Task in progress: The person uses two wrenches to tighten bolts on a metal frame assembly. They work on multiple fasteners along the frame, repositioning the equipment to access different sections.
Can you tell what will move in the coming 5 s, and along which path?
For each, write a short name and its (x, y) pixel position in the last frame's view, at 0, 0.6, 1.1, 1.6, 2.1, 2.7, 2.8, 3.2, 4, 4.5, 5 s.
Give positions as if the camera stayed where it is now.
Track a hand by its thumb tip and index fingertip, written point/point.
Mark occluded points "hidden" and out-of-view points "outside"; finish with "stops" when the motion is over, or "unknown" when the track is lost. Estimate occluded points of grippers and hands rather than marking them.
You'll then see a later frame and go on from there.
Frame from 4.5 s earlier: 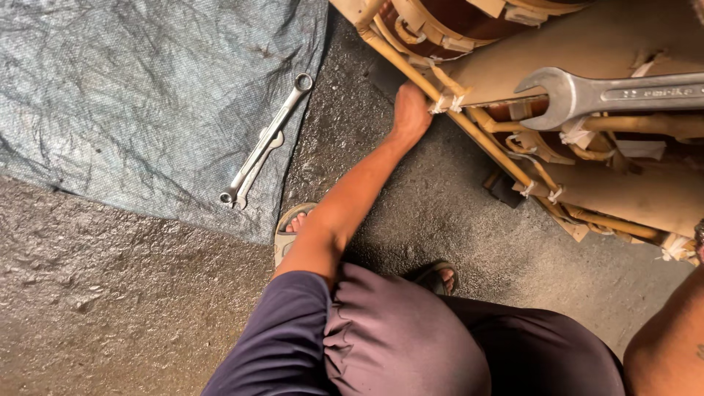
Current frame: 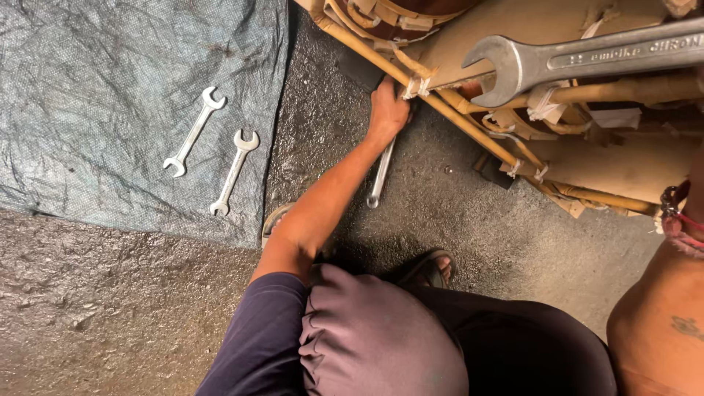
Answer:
large open-end wrench: hidden hidden (604, 187) (511, 223) (454, 199) (424, 93) (441, 62) (550, 152) (517, 123) (456, 117) (513, 182)
long ring spanner: (386, 156) (398, 145) (402, 137) (391, 138) (358, 122) (369, 148) (372, 149) (376, 158) (379, 145) (378, 149) (377, 154)
left hand: (404, 87)/(406, 82) (406, 128)/(415, 122) (406, 142)/(407, 165) (390, 143)/(394, 165) (357, 137)/(355, 165) (354, 156)/(349, 172) (363, 163)/(356, 177) (376, 167)/(367, 182) (380, 167)/(378, 178) (378, 171)/(376, 182) (387, 165)/(385, 180)

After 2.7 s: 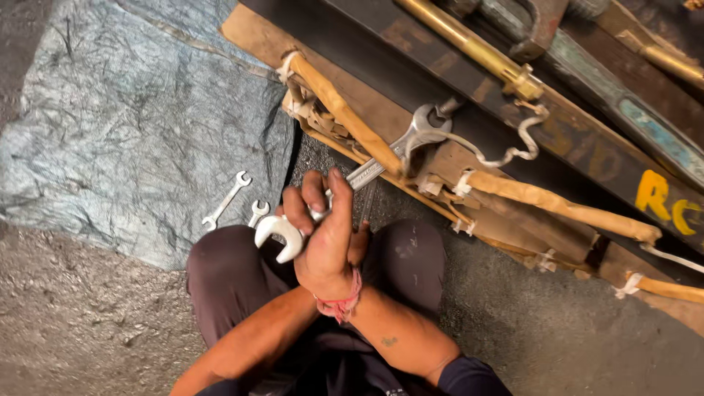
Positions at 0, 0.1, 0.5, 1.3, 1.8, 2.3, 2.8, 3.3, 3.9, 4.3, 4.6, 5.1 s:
large open-end wrench: (354, 180) (356, 166) (445, 213) (413, 196) (376, 193) (430, 233) (406, 231) hidden hidden hidden hidden hidden
dark hex nut: (436, 117) (443, 116) (460, 118) (456, 109) stops
left hand: (353, 215)/(351, 227) (361, 220)/(358, 232) (372, 224)/(367, 236) (375, 223)/(375, 233) (372, 226)/(372, 236) (378, 222)/(377, 234) (363, 225)/(352, 219) (381, 174)/(378, 157) (437, 82)/(420, 62) (449, 83)/(420, 65) (452, 90)/(427, 54) (456, 80)/(429, 66)
right hand: (345, 175)/(331, 210) (349, 167)/(334, 203) (442, 226)/(445, 261) (414, 202)/(406, 225) (371, 193)/(359, 220) (426, 248)/(414, 263) (396, 221)/(400, 234) unknown

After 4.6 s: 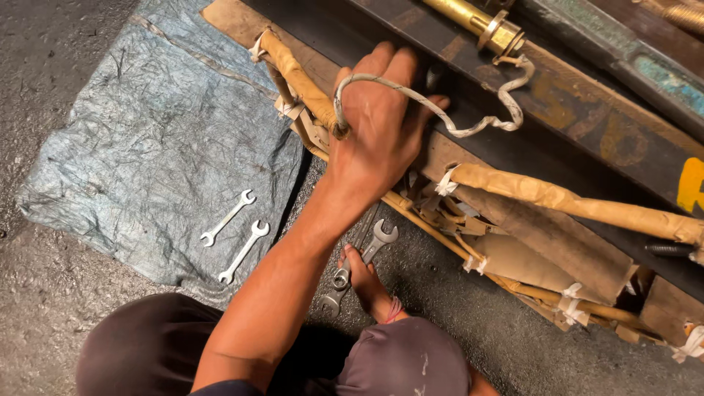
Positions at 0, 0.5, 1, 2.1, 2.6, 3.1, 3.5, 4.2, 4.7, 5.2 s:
large open-end wrench: hidden hidden (366, 260) (362, 290) (368, 204) (489, 277) (366, 193) (375, 210) (448, 253) (408, 250)
long ring spanner: hidden hidden (367, 227) (380, 246) (381, 250) (383, 254) hidden hidden (385, 250) (371, 252)
dark hex nut: (428, 99) (428, 99) (428, 99) (428, 99) (445, 118) (464, 131) (461, 131) (462, 136) (470, 132) hidden
left hand: (446, 106)/(414, 65) (451, 97)/(419, 80) (362, 233)/(353, 244) (378, 273)/(381, 276) (382, 267)/(383, 257) (387, 269)/(387, 280) (398, 231)/(396, 241) (402, 253)/(393, 256) (387, 270)/(388, 275) (373, 215)/(370, 220)

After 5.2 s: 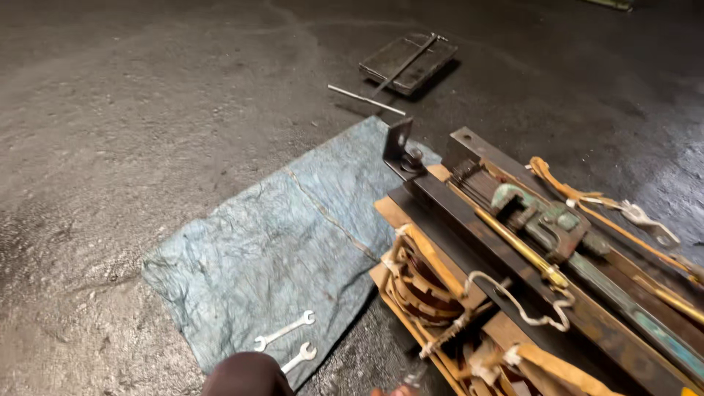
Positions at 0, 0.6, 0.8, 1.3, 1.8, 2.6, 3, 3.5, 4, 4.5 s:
long ring spanner: outside outside (404, 390) (408, 389) (410, 393) (414, 394) (416, 394) (416, 395) outside outside
left hand: (412, 378)/(406, 383) (497, 303)/(488, 272) (503, 292)/(493, 271) (518, 301)/(490, 261) (514, 295)/(494, 257) (492, 284)/(491, 290) (509, 294)/(493, 282) (512, 298)/(503, 289) (514, 312)/(503, 277) (521, 311)/(501, 272)
right hand: (392, 363)/(395, 372) (385, 393)/outside (385, 394)/outside (387, 394)/outside outside outside outside outside outside outside

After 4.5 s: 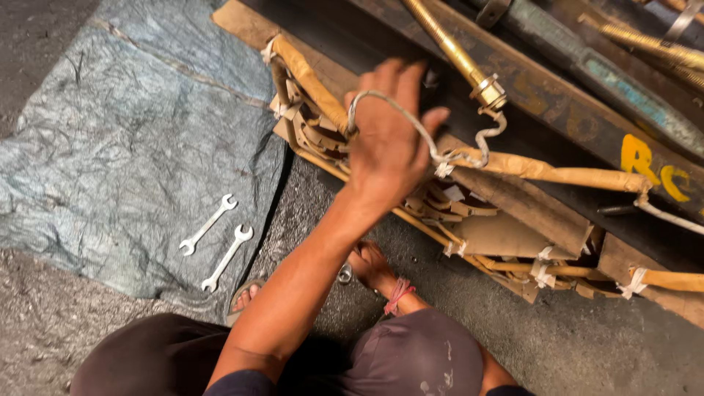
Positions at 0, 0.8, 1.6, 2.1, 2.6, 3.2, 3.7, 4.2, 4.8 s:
dark hex nut: (428, 80) (434, 76) (433, 79) (435, 77) (436, 77) (433, 79) (448, 76) (439, 75) (439, 74)
left hand: (438, 112)/(408, 69) (457, 83)/(421, 62) (457, 84)/(420, 62) (456, 82)/(420, 60) (453, 87)/(422, 59) (438, 75)/(420, 81) (460, 87)/(434, 65) (449, 97)/(416, 70) (447, 80)/(429, 79)
right hand: (344, 243)/(348, 258) (343, 245)/(349, 259) (345, 250)/(350, 260) (351, 253)/(350, 257) (351, 250)/(355, 259) (356, 253)/(356, 258) (362, 252)/(357, 256) (353, 256)/(354, 265) (353, 260)/(358, 266)

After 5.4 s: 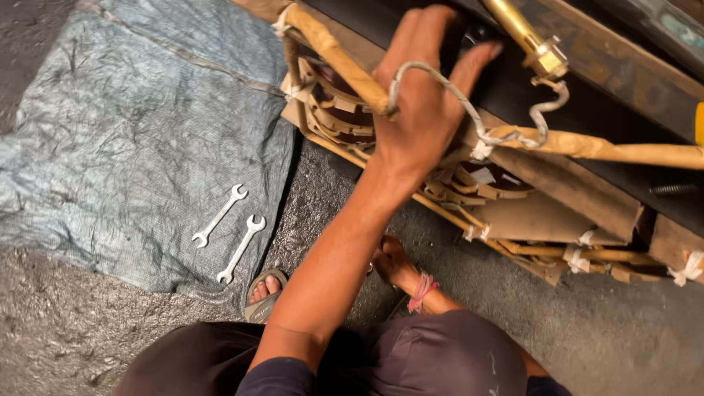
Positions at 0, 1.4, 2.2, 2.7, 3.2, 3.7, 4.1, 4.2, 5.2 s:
large open-end wrench: hidden (378, 248) (377, 271) (369, 271) (356, 289) (393, 275) (384, 290) (383, 288) (380, 314)
long ring spanner: (372, 264) (371, 241) (380, 233) (372, 238) (358, 249) (363, 257) (355, 259) (357, 258) (365, 286)
small open-end wrench: (219, 215) (219, 215) (219, 215) (219, 215) (219, 215) (219, 215) (228, 222) (229, 221) (249, 231)
dark hex nut: (475, 37) (439, 106) hidden hidden hidden hidden hidden hidden hidden
left hand: (496, 44)/(457, 16) (456, 114)/(430, 81) (336, 227)/(335, 226) (449, 109)/(456, 78) unknown
right hand: (372, 250)/(373, 256) (361, 244)/(371, 256) (362, 269)/(369, 269) (352, 266)/(353, 258) (341, 272)/(346, 268) (363, 286)/(372, 289) (355, 292)/(367, 302) (356, 291)/(361, 297) (361, 322)/(371, 322)

